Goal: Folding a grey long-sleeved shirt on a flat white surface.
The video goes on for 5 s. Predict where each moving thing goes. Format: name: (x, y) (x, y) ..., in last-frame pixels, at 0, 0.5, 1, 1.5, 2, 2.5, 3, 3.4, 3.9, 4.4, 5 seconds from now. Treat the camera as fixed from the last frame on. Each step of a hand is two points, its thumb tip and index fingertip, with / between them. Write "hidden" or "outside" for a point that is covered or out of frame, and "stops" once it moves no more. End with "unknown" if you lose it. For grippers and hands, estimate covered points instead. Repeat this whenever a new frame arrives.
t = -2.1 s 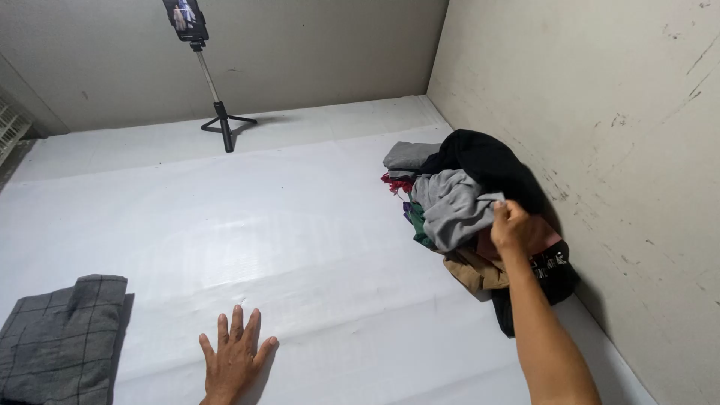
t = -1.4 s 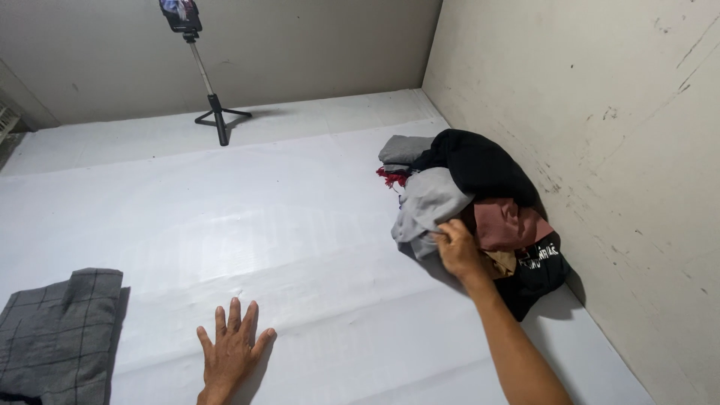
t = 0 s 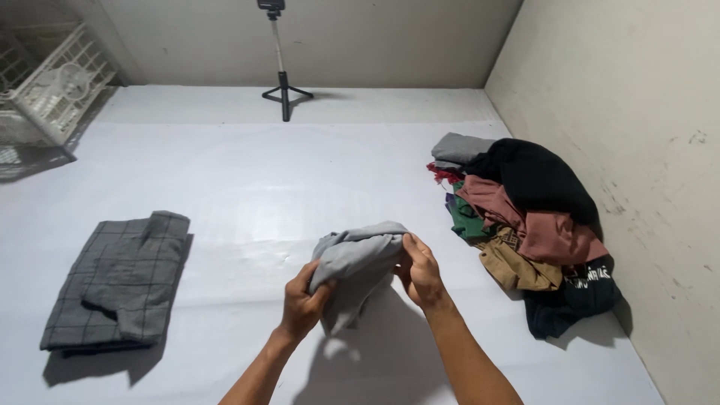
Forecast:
grey long-sleeved shirt: (358, 268) (356, 284) (352, 288) (352, 286) (350, 282) (350, 283) (352, 284) (351, 285) (356, 260) (354, 274) (355, 279)
left hand: (332, 281)/(330, 261) (317, 290)/(323, 287) (208, 281)/(193, 253) (208, 276)/(188, 253) (313, 285)/(308, 261) (317, 291)/(310, 263) (331, 293)/(315, 263) (318, 282)/(319, 269) (331, 275)/(314, 246) (311, 272)/(319, 267) (310, 272)/(318, 262)
right hand: (407, 234)/(391, 235) (376, 270)/(383, 273) (372, 273)/(377, 272) (373, 274)/(376, 270) (369, 277)/(373, 270) (368, 276)/(373, 271) (373, 277)/(375, 271) (374, 276)/(372, 271) (388, 226)/(386, 232) (382, 259)/(380, 263) (380, 270)/(378, 272)

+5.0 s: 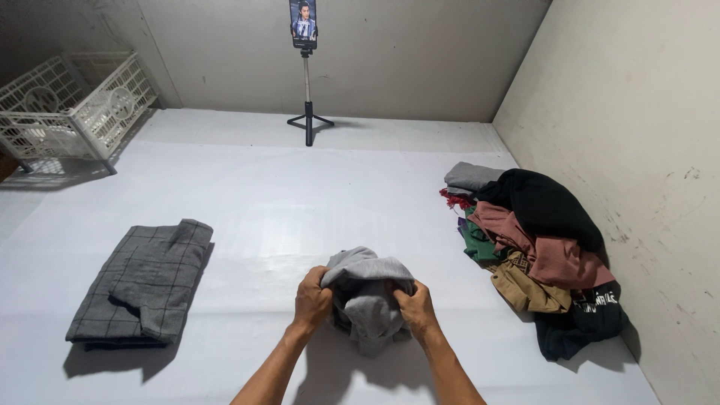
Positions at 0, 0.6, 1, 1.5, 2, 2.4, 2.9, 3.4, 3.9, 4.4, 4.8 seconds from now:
grey long-sleeved shirt: (368, 296) (368, 264) (364, 273) (352, 291) (358, 278) (355, 272) (352, 266) (353, 266) (352, 264) stops
left hand: (325, 286)/(333, 277) (322, 242)/(323, 239) (293, 250)/(297, 248) (270, 290)/(277, 284) (242, 248)/(252, 231) (276, 238)/(270, 222) (343, 361)/(352, 325) (348, 348)/(351, 342) (324, 327)/(330, 323) (332, 353)/(321, 323) (313, 337)/(327, 322)
right hand: (392, 288)/(391, 290) (434, 273)/(418, 250) (430, 257)/(430, 250) (430, 284)/(431, 288) (464, 229)/(459, 225) (425, 226)/(431, 221) (393, 319)/(404, 305) (388, 330)/(397, 332) (391, 333)/(395, 334) (373, 327)/(374, 327) (375, 301)/(372, 296)

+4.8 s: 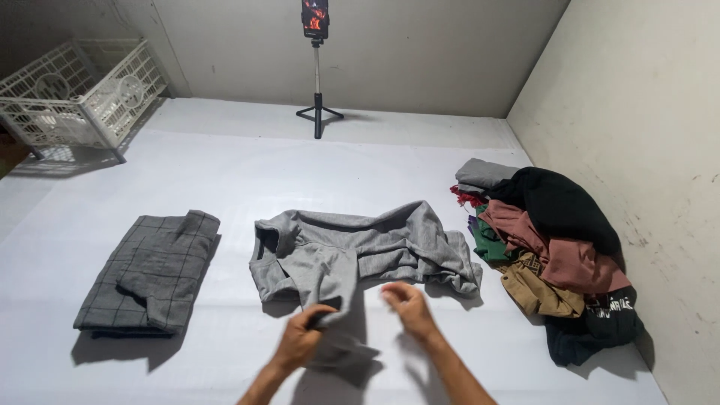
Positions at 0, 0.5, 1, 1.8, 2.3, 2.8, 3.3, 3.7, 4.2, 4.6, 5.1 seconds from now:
left hand: (319, 330)/(334, 315) (299, 330)/(294, 332) (295, 307)/(296, 296) (249, 264)/(253, 258) (252, 204)/(254, 201) (305, 257)/(299, 241) (306, 311)/(299, 280) (300, 306)/(301, 294) (302, 311)/(300, 298) (320, 314)/(319, 294) (332, 320)/(323, 277)
right hand: (382, 296)/(380, 291) (429, 276)/(449, 250) (450, 265)/(452, 259) (486, 254)/(482, 251) (470, 248)/(472, 236) (470, 281)/(468, 274) (424, 270)/(425, 267) (437, 211)/(442, 202) (410, 271)/(414, 250) (391, 265)/(383, 257) (389, 329)/(384, 327)

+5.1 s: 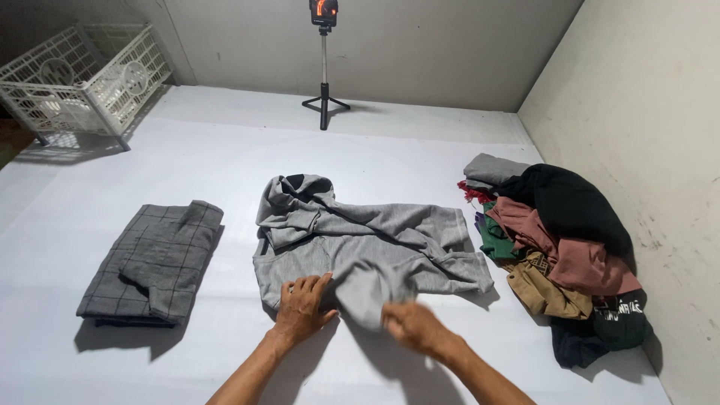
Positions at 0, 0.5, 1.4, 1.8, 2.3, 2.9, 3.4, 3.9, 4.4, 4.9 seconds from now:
grey long-sleeved shirt: (362, 253) (361, 261) (357, 283) (361, 284) (360, 279) (361, 273) (363, 273) (365, 261) (363, 266) (366, 271)
left hand: (334, 315)/(326, 272) (326, 317)/(334, 304) (315, 364)/(300, 366) (318, 269)/(317, 248) (316, 239)/(311, 221) (312, 229)/(300, 210) (306, 228)/(295, 216) (271, 180)/(266, 182) (311, 259)/(305, 237) (299, 246)/(295, 241)
right hand: (391, 326)/(387, 324) (405, 278)/(403, 265) (430, 292)/(435, 292) (409, 285)/(416, 259) (426, 244)/(429, 246) (442, 234)/(446, 221) (445, 238)/(451, 236) (486, 197)/(489, 194) (426, 277)/(429, 256) (432, 308)/(437, 276)

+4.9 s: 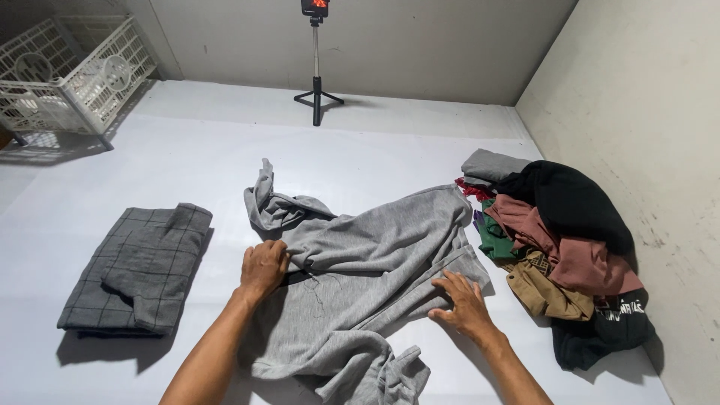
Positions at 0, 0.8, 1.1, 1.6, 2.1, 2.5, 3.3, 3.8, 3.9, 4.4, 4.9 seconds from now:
grey long-sleeved shirt: (358, 279) (359, 277) (359, 277) (359, 277) (355, 259) (356, 267) (358, 268) (359, 269) (357, 268) (359, 265) (358, 272)
left hand: (287, 255)/(284, 249) (329, 318)/(319, 296) (340, 373)/(323, 320) (310, 365)/(318, 342) (281, 294)/(291, 283) (302, 319)/(294, 292) (281, 288)/(271, 280) (302, 302)/(297, 291) (298, 297)/(295, 289) (236, 275)/(248, 283) (312, 374)/(301, 297)
right hand: (427, 317)/(431, 283) (437, 323)/(436, 300) (427, 317)/(430, 280) (440, 306)/(435, 292) (456, 293)/(457, 291) (449, 318)/(452, 310) (434, 325)/(442, 324) (429, 333)/(435, 335) (431, 329)/(436, 334) (457, 310)/(457, 307) (456, 336)/(454, 325)

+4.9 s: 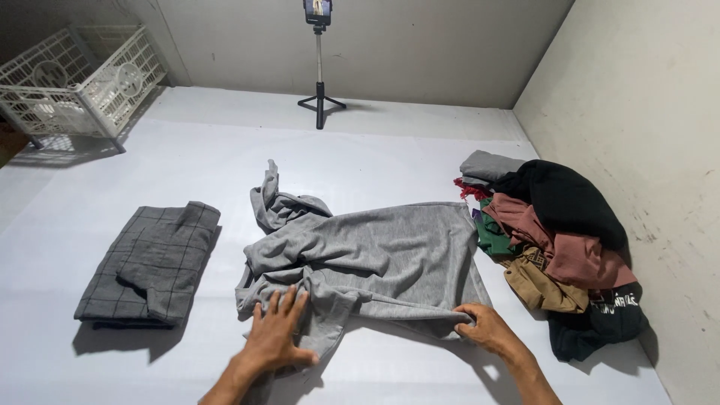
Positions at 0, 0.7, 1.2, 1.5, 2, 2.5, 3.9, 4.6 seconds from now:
grey long-sleeved shirt: (360, 268) (362, 257) (366, 275) (360, 248) (368, 169) (371, 263) (365, 286) (367, 276)
left hand: (316, 364)/(305, 291) (269, 283)/(274, 267) (279, 330)/(288, 308) (276, 254)/(284, 239) (269, 146)/(263, 138) (255, 343)/(264, 314) (270, 247)/(253, 235) (286, 186)/(283, 172)
right hand: (455, 329)/(454, 318) (472, 300)/(477, 299) (451, 343)/(446, 327) (450, 271)/(448, 269) (498, 154)/(489, 141) (487, 326)/(479, 314) (442, 264)/(452, 245) (444, 252)/(456, 233)

